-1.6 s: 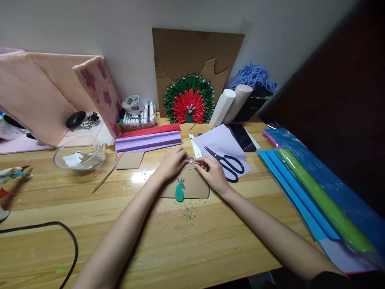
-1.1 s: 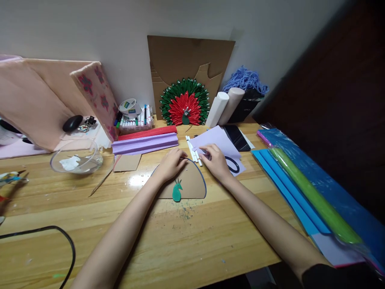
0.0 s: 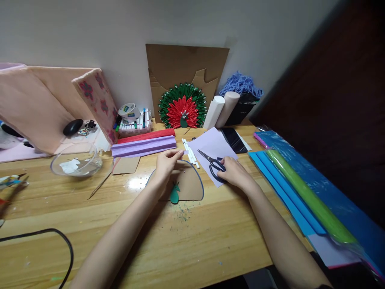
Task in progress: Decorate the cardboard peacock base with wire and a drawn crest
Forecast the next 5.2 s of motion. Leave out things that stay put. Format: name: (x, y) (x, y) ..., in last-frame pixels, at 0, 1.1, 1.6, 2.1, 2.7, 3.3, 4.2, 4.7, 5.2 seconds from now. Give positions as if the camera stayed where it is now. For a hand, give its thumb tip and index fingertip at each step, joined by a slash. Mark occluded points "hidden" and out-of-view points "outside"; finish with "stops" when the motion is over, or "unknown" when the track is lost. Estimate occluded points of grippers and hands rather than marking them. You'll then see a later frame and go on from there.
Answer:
black-handled scissors: (213, 164) (198, 175) (198, 175) (196, 175) (199, 175) (196, 179) (195, 178) (195, 177) (198, 177)
left hand: (186, 151)/(184, 153) (189, 152)/(188, 156) (189, 152)/(189, 156) (189, 152)/(189, 155) (187, 151)/(186, 149) (186, 152)/(181, 148) (187, 153)/(181, 150) (184, 152)/(179, 150) (184, 153)/(178, 147)
right hand: (221, 171)/(222, 166) (196, 172)/(192, 182) (196, 172)/(191, 182) (191, 175)/(193, 181) (202, 168)/(193, 181) (196, 175)/(192, 186) (194, 175)/(192, 186) (190, 177)/(192, 184) (201, 170)/(193, 183)

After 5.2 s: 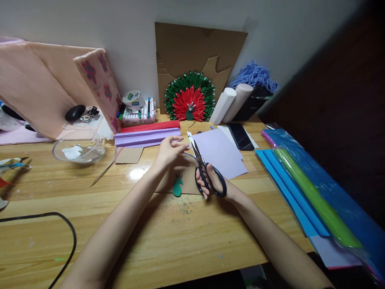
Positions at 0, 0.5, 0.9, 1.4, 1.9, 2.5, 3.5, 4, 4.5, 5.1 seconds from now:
black-handled scissors: (204, 170) (202, 174) (202, 174) (203, 172) (201, 172) (219, 154) stops
small lilac paper piece: (189, 146) (185, 152) (186, 151) (187, 152) (185, 152) (184, 153) (204, 161) (204, 164) (203, 162) (199, 164)
left hand: (190, 145)/(184, 139) (186, 153)/(181, 137) (187, 152)/(183, 139) (190, 150)/(187, 156) (188, 151)/(186, 156) (184, 154)/(182, 157) (205, 165)/(207, 164) (207, 162)/(205, 167) (206, 166)/(204, 167) (201, 166)/(198, 170)
right hand: (208, 163)/(197, 177) (205, 171)/(197, 184) (204, 171)/(197, 184) (204, 169)/(198, 182) (197, 171)/(198, 181) (217, 157)/(224, 160) (208, 160)/(206, 162) (207, 163)/(205, 163) (206, 163)/(203, 164) (202, 166)/(197, 166)

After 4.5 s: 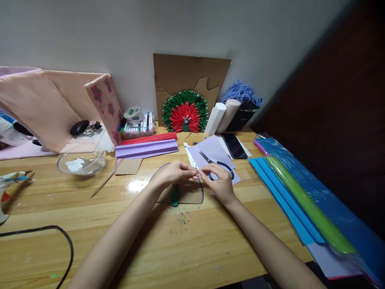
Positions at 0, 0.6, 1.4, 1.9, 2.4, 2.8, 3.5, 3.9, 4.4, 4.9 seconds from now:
left hand: (200, 175)/(199, 177) (196, 176)/(194, 180) (159, 149)/(162, 149) stops

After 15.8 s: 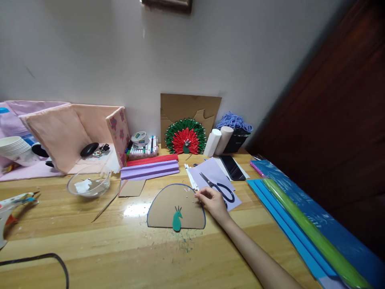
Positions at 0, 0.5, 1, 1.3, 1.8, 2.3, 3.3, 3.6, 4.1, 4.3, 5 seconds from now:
small lilac paper piece: (196, 192) (195, 193) (191, 184) (189, 179) (189, 181) (190, 183) (188, 187) stops
right hand: (196, 194)/(198, 197) (195, 194)/(195, 196) (199, 186)/(197, 192) (191, 180)/(189, 180) (192, 182)/(189, 181) (192, 183)/(191, 182) (189, 187)/(191, 187) stops

